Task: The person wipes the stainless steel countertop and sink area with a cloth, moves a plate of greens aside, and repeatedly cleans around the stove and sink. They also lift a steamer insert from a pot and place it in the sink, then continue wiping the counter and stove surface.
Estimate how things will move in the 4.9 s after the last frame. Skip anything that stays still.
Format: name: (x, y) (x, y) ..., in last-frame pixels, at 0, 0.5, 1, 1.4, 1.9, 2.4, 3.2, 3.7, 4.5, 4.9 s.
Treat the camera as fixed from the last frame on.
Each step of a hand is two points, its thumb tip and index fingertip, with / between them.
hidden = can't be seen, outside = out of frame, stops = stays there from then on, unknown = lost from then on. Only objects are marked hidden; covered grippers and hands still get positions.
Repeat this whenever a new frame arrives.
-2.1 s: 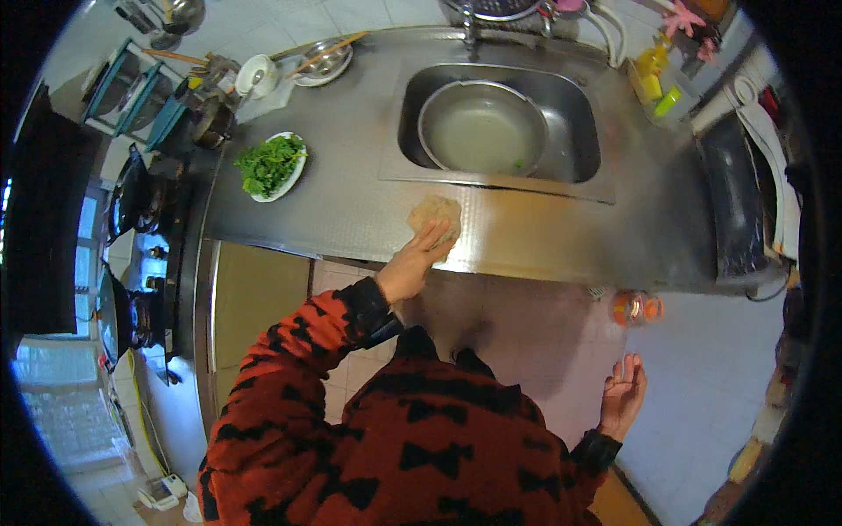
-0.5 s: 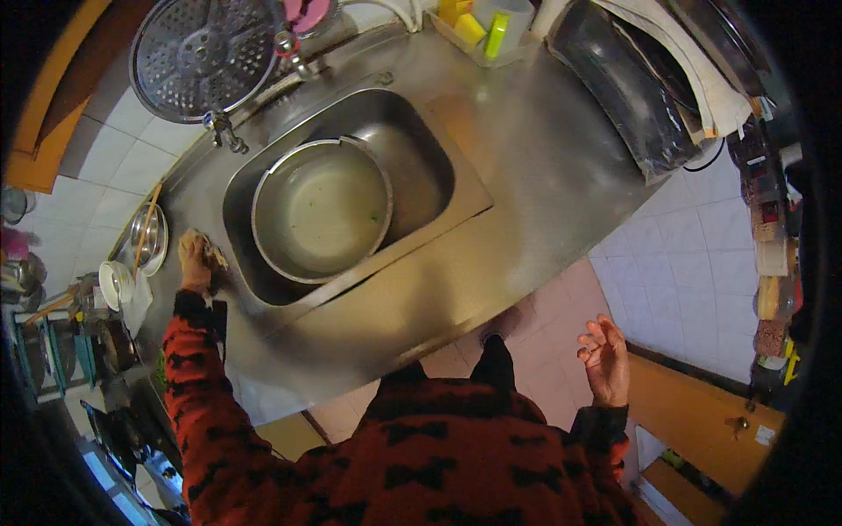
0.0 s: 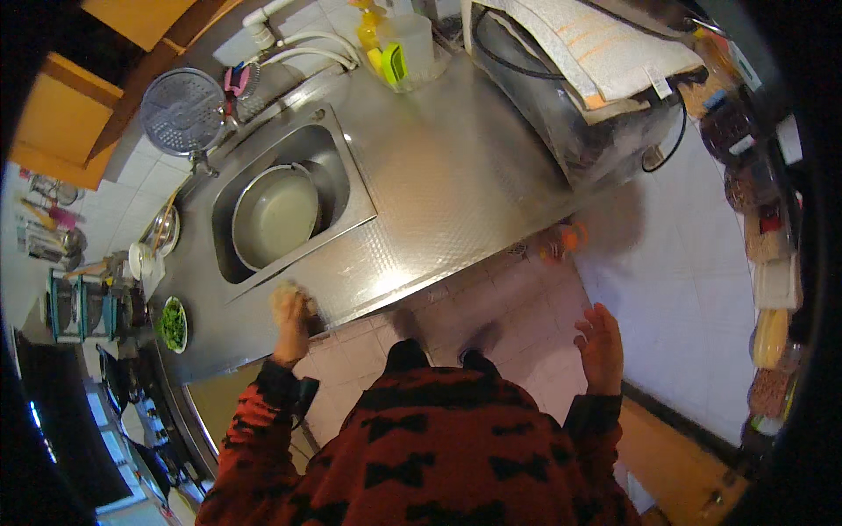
beige cleaning cloth: (292, 302) (404, 150) (488, 122) (466, 239) (265, 319) (203, 271) (195, 285) (195, 285) (200, 273) (215, 255)
left hand: (301, 318)/(300, 293) (410, 177)/(420, 147) (490, 158)/(496, 148) (463, 281)/(490, 250) (291, 334)/(277, 304) (229, 276)/(221, 254) (309, 469)/(297, 463) (304, 497)/(298, 499) (270, 489)/(257, 488) (263, 481)/(255, 478)
right hand: (612, 318)/(597, 306) (656, 362)/(648, 340) (651, 372)/(643, 358) (640, 325)/(629, 313) (573, 294)/(561, 279) (464, 330)/(459, 318) (257, 326)/(262, 325) (226, 415)/(230, 414) (211, 278)/(207, 266) (225, 270)/(219, 252)

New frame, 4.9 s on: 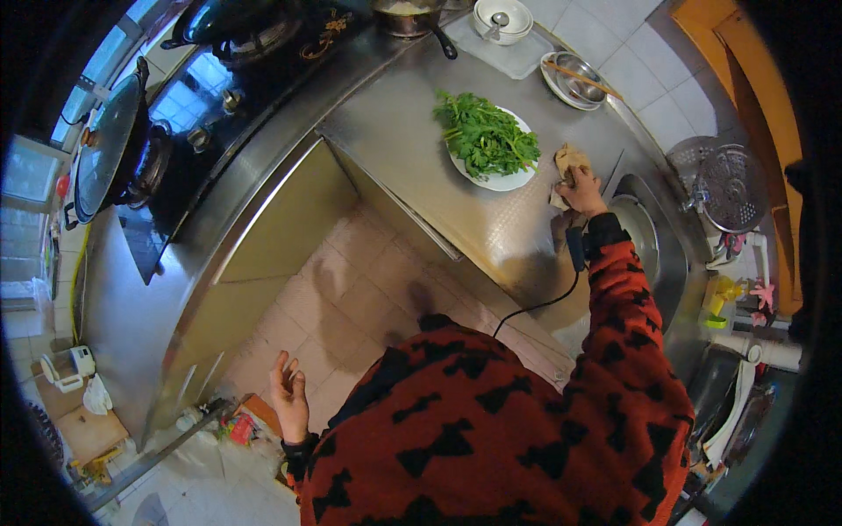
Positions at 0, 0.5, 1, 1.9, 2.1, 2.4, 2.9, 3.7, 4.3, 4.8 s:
beige cleaning cloth: (568, 171) (436, 289) (278, 312) (177, 237) (192, 224) (201, 218) (192, 238) (128, 257) (106, 220) (135, 195)
cleaver with dark wooden handle: hidden hidden (138, 235) (138, 235) (138, 235) (137, 233) (138, 227) (138, 213) stops
left hand: (298, 376)/(284, 356) (279, 379)/(268, 360) (245, 435)/(233, 425) (186, 371)/(172, 358) (170, 316)/(158, 302) (171, 263)/(149, 256) (169, 260)/(150, 241) (121, 277)/(127, 263) (98, 226)/(105, 215) (144, 200)/(135, 186)
right hand: (557, 190)/(567, 170) (452, 296)/(441, 281) (282, 317)/(278, 302) (180, 237)/(177, 230) (195, 221)/(190, 216) (201, 220)/(198, 213) (189, 243)/(187, 231) (133, 276)/(128, 255) (163, 275)/(164, 261) (196, 267)/(201, 257)

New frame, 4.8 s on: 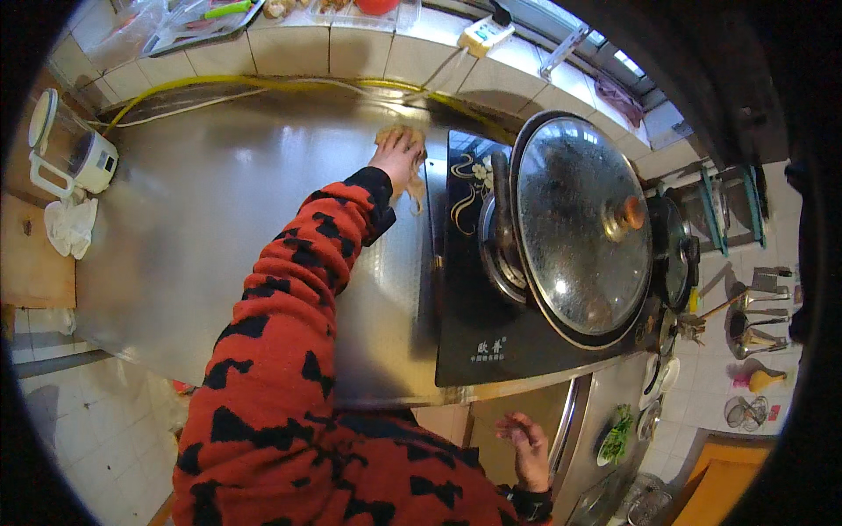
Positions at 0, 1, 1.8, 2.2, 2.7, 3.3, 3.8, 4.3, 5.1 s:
beige cleaning cloth: (403, 149) (408, 362) (510, 408) (552, 418) (575, 482) (592, 483) (596, 467) (618, 474) (618, 474)
black two-burner gas stove: (599, 335) (599, 335) (599, 335) (599, 335) (599, 335) (599, 335) (599, 335) (599, 335) (605, 298)
left hand: (409, 176)/(418, 145) (391, 387)/(419, 370) (485, 398)/(499, 382) (534, 416)/(543, 403) (566, 486)/(574, 479) (568, 467)/(567, 457) (541, 458)/(541, 443) (371, 355)/(361, 337) (380, 295)/(374, 287)
right hand: (515, 429)/(513, 415) (495, 442)/(491, 424) (556, 491)/(555, 480) (553, 496)/(555, 486) (567, 482)/(573, 471) (574, 491)/(591, 484) (585, 472)/(597, 462) (609, 462)/(622, 453) (649, 352)/(650, 352)

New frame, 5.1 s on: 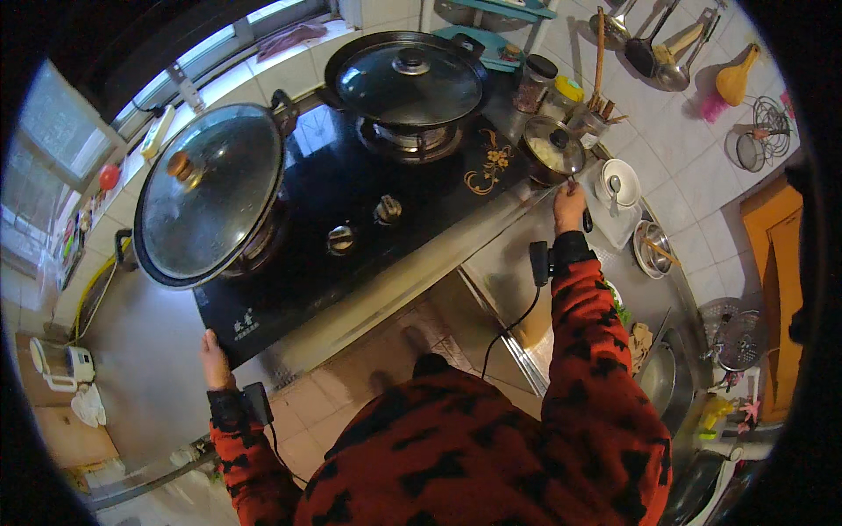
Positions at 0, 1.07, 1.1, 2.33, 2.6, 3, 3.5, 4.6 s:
left hand: (206, 331)/(215, 328) (205, 332)/(211, 344) (205, 332)/(212, 343) (208, 334)/(216, 341) (216, 347)/(211, 338) (213, 352)/(213, 347) (211, 356)/(232, 361) (313, 399)/(323, 408)
right hand: (559, 183)/(563, 181) (522, 151)/(526, 166) (522, 151)/(526, 166) (529, 148)/(534, 162) (528, 152)/(531, 166) (526, 162)/(526, 166) (515, 234)/(523, 218) (566, 182)/(573, 191)

